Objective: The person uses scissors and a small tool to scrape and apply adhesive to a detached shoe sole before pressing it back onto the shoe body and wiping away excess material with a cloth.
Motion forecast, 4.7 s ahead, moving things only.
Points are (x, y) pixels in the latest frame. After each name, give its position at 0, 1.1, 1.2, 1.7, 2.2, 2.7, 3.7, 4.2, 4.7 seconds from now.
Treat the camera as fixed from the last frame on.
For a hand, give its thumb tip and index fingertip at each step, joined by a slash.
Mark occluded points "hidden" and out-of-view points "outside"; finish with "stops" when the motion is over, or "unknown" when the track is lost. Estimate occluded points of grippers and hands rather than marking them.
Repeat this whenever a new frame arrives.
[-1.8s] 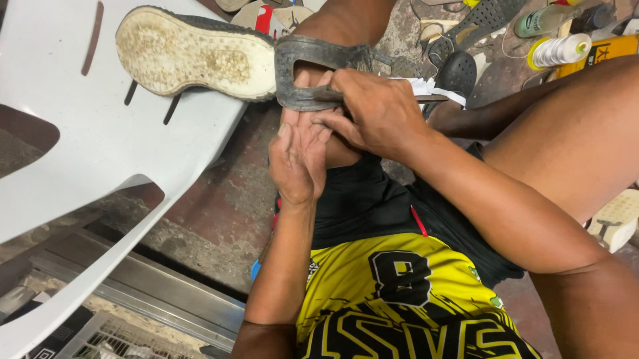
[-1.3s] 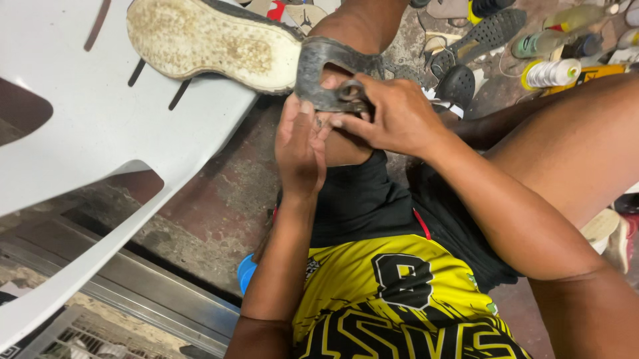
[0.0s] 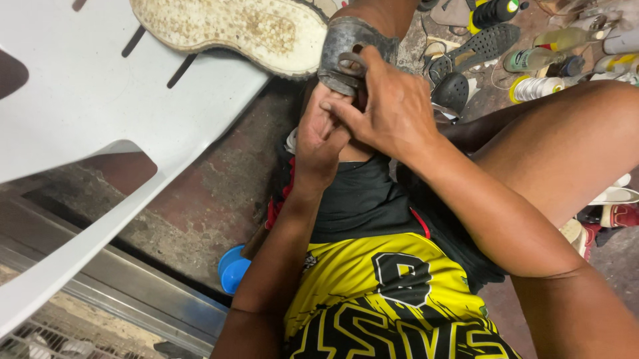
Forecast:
dark metal scissors: (354, 68) (350, 69) (347, 77) (352, 69) (342, 72) (357, 69) (361, 84) (375, 70) (382, 67)
left hand: (346, 129)/(344, 71) (346, 136)/(351, 85) (345, 135)/(349, 93) (343, 107)/(352, 93) (353, 108)/(352, 81) (353, 110)/(353, 82) (347, 134)/(344, 65) (344, 124)/(340, 61) (333, 73)/(350, 70)
right hand: (330, 107)/(363, 55) (328, 93)/(359, 61) (328, 92)/(357, 67) (338, 90)/(366, 58) (326, 92)/(360, 65) (330, 101)/(363, 62) (353, 91)/(362, 65) (360, 88)/(370, 59) (368, 74)/(364, 52)

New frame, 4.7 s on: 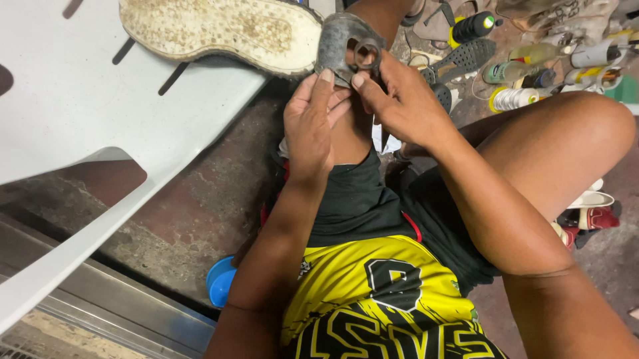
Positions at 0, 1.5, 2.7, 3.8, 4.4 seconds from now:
dark metal scissors: (371, 68) (341, 70) (337, 68) (341, 63) (342, 59)
left hand: (324, 74)/(340, 72) (344, 91)/(340, 71) (348, 91)/(341, 73) (343, 91)/(340, 79) (339, 94)/(336, 72)
right hand: (358, 74)/(355, 54) (345, 81)/(349, 67) (348, 75)/(351, 63) (337, 76)/(351, 62) (340, 77)/(351, 57)

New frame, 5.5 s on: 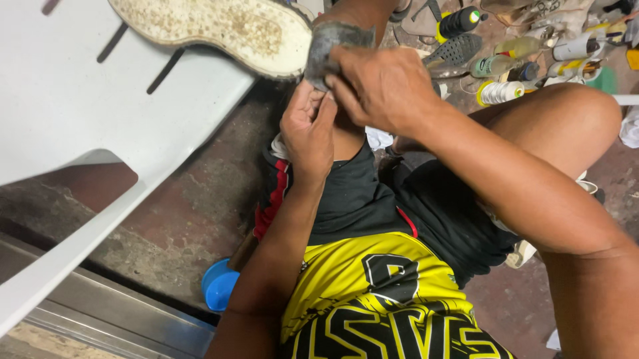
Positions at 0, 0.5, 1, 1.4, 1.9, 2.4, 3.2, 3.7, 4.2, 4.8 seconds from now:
black perforated rubber shoe piece: (334, 48) (343, 65) (334, 91) (333, 105) (322, 112) (317, 119) (294, 90) (295, 75) (280, 73) (284, 72)
dark metal scissors: (334, 66) (406, 55) (405, 64) (401, 77) (401, 84) (385, 96) (377, 111) (385, 93) (359, 116) (359, 106)
left hand: (332, 92)/(330, 73) (320, 92)/(320, 67) (303, 87)/(299, 44) (323, 96)/(305, 52) (296, 62)/(289, 27) (272, 123)/(323, 88) (208, 73)/(304, 26) (269, 110)/(305, 54) (226, 97)/(286, 39) (235, 87)/(290, 40)
right hand: (335, 80)/(340, 56) (376, 62)/(389, 34) (368, 84)/(375, 56) (363, 101)/(371, 76) (367, 102)/(366, 80) (351, 106)/(354, 87) (344, 113)/(350, 105) (357, 101)/(362, 88) (349, 122)/(364, 115) (353, 119)/(367, 109)

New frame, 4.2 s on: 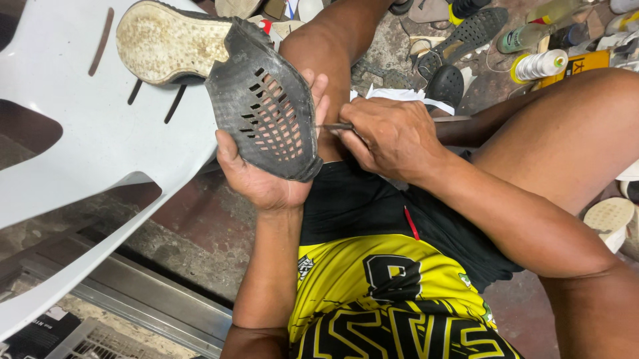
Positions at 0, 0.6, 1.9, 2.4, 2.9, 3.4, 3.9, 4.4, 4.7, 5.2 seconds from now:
black perforated rubber shoe piece: (264, 104) (269, 100) (279, 98) (282, 98) (279, 93) (279, 94) (283, 96) (288, 97) stops
dark metal scissors: (349, 128) (348, 118) (360, 117) (354, 133) (366, 126) (363, 129) (366, 127) (367, 116) (371, 112) (366, 135)
left hand: (213, 137)/(268, 69) (224, 125)/(272, 70) (241, 116)/(292, 69) (251, 112)/(300, 64) (242, 107)/(291, 56) (242, 108)/(290, 53) (248, 108)/(296, 56) (255, 106)/(302, 55) (263, 103)/(309, 55) (257, 104)/(303, 51)
right hand: (341, 135)/(354, 126) (345, 131)/(356, 121) (352, 131)/(366, 121) (347, 136)/(360, 125) (349, 136)/(357, 121) (352, 130)/(362, 118) (358, 135)/(368, 119) (364, 131)/(371, 114) (363, 130)/(373, 114) (357, 140)/(367, 127)

